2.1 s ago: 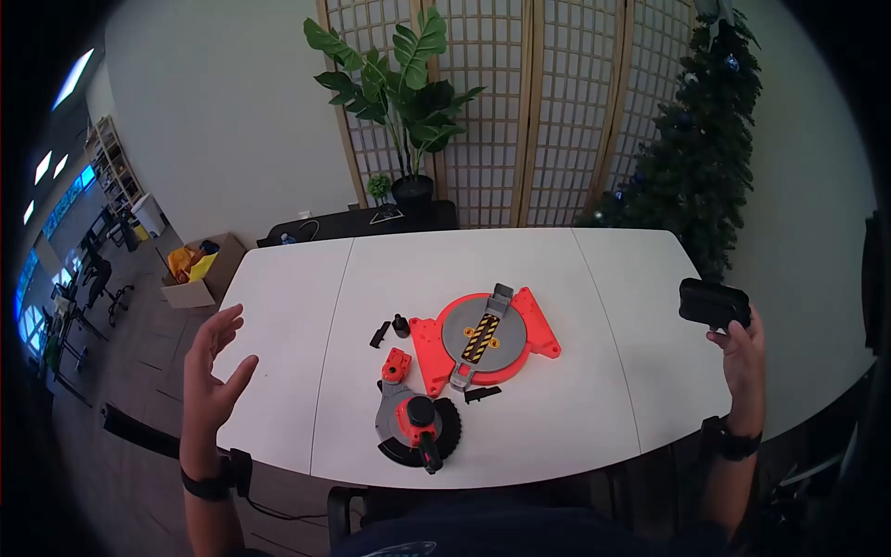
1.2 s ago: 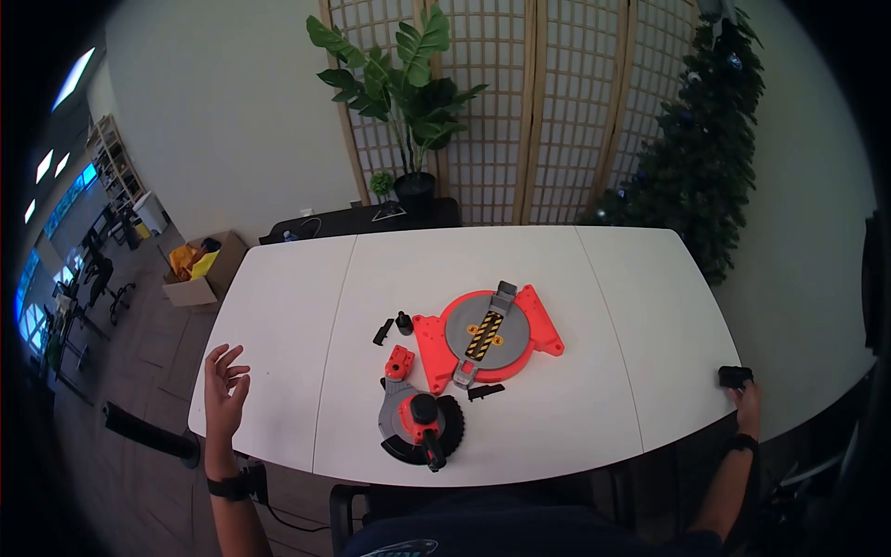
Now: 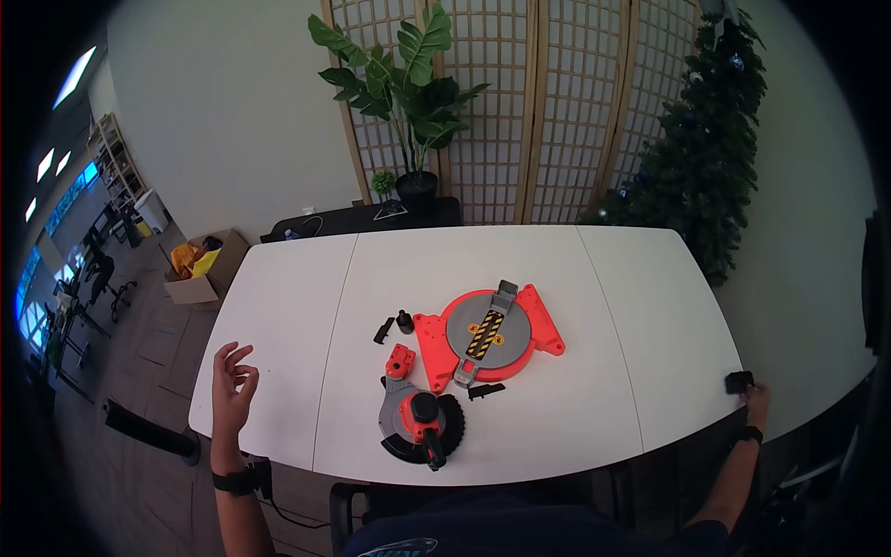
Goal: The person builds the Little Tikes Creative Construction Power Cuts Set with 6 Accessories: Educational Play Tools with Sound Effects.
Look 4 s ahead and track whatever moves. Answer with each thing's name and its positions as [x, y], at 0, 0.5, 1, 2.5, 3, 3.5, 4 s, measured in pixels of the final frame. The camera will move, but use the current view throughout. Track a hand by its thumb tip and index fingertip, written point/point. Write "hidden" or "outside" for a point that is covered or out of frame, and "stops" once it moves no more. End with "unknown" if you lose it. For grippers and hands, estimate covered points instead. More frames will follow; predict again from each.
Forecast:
toy miter saw head with blade and handle: [420, 415] [420, 415] [420, 415] [421, 418] [422, 418] [436, 401] [456, 368]
left hand: [253, 370]/[236, 340] [272, 366]/[260, 335] [351, 353]/[351, 329] [413, 427]/[434, 396] [415, 432]/[435, 402] [424, 418]/[441, 381] [440, 403]/[455, 369]
right hand: [748, 380]/[753, 377] [736, 339]/[743, 332] [597, 345]/[603, 325] [537, 339]/[532, 316] [507, 382]/[514, 373] [494, 389]/[495, 364] [492, 364]/[482, 349]

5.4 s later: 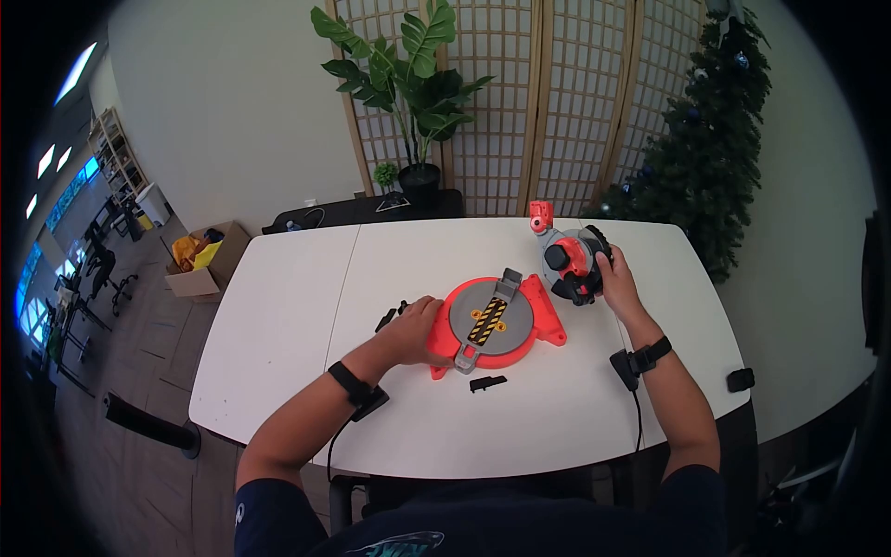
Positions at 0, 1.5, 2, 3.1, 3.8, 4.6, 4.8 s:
toy miter saw head with blade and handle: [571, 260] [570, 279] stops
red saw base with gray turntable: [489, 322] [483, 333] [482, 333] [482, 332] [481, 341] stops
black plastic fence piece: [487, 383] [487, 383] [487, 383] [488, 412] [552, 316] hidden hidden
left hand: [450, 364]/[439, 300] [434, 373]/[437, 304] [435, 374]/[436, 304] [437, 373]/[435, 304] [432, 380]/[436, 312] stops
right hand: [598, 249]/[597, 243] [587, 283]/[590, 251] [509, 385]/[505, 372] [498, 404]/[497, 398] [563, 314]/[560, 301] [523, 323]/[529, 292] [513, 323]/[518, 297]

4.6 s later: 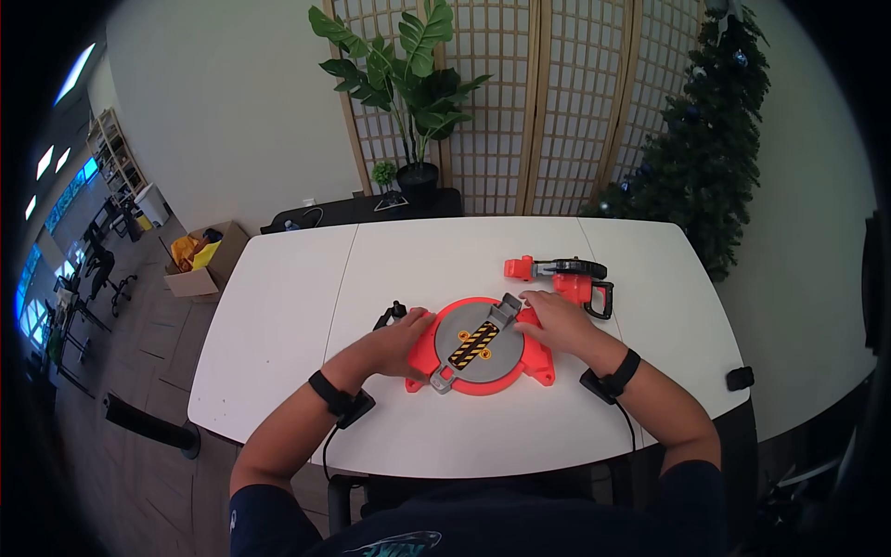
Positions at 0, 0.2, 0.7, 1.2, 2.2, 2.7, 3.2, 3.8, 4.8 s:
left hand: [425, 382]/[434, 313] [425, 383]/[435, 312] [425, 383]/[431, 309] [424, 381]/[430, 309] [430, 382]/[428, 307] [443, 369]/[435, 312] stops
right hand: [520, 322]/[526, 291] [509, 322]/[514, 296] [506, 317]/[510, 296] [495, 309]/[488, 281] [514, 360]/[506, 299] [521, 369]/[513, 311] stops

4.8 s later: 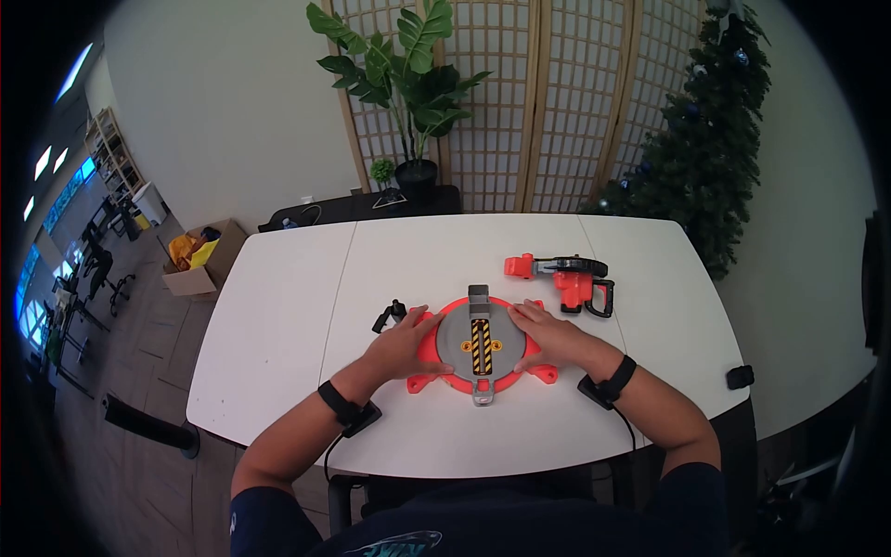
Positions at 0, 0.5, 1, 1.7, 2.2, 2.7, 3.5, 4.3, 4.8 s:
black plastic fence piece: hidden hidden [561, 335] [561, 365] [561, 365] [559, 328] [519, 321] [520, 329] [520, 332]
left hand: [448, 373]/[438, 311] [413, 331]/[404, 318] [377, 322]/[368, 312] [378, 315]/[369, 310] [382, 320]/[372, 314] [397, 319]/[387, 307] [432, 385]/[438, 314] stops
right hand: [520, 369]/[512, 305] [532, 341]/[529, 304] [573, 342]/[573, 326] [561, 347]/[561, 331] [564, 364]/[561, 344] [566, 318]/[569, 318] [531, 319]/[527, 312] [532, 325]/[527, 320] [534, 327]/[530, 323]

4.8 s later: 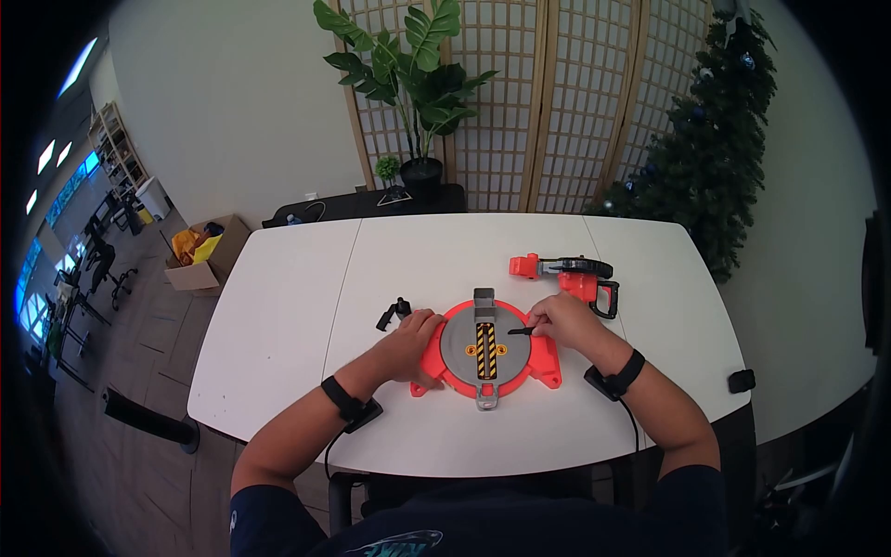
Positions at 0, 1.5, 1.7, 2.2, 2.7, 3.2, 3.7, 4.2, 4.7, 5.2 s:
black plastic fence piece: [386, 317] [386, 313] [385, 317] [399, 283] [439, 326] [446, 331] stops
left hand: [437, 386]/[442, 316] [382, 325]/[375, 311] [381, 330]/[372, 315] [400, 293]/[394, 288] [426, 325]/[432, 319] [432, 332]/[438, 324] [432, 335]/[429, 331] [438, 336]/[418, 331] [436, 337]/[430, 329] [435, 339]/[430, 329]

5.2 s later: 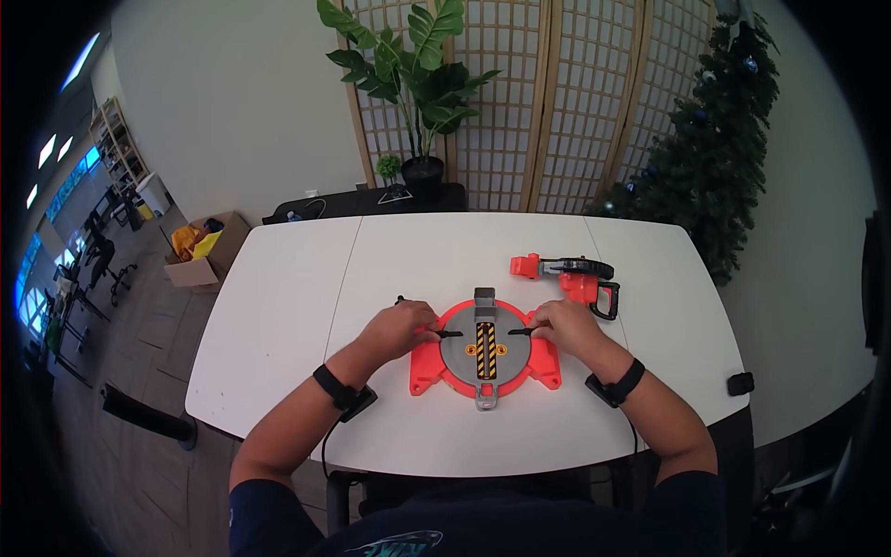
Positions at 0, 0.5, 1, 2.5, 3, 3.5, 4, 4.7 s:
toy miter saw head with blade and handle: [575, 278] [575, 278] [575, 278] [574, 279] [571, 278] [566, 281] [544, 294] [520, 296]
left hand: [436, 337]/[431, 328] [442, 374]/[440, 314] [446, 374]/[444, 317] [426, 355]/[425, 325] [421, 345]/[420, 323] [425, 327]/[423, 312] [469, 330]/[458, 299] [478, 312]/[459, 294]
right hand: [536, 331]/[533, 324] [531, 336]/[530, 324] [524, 366]/[523, 317] [607, 295]/[618, 291] [605, 287]/[602, 287] [612, 257]/[606, 291] [605, 257]/[599, 281] [582, 279]/[589, 288]

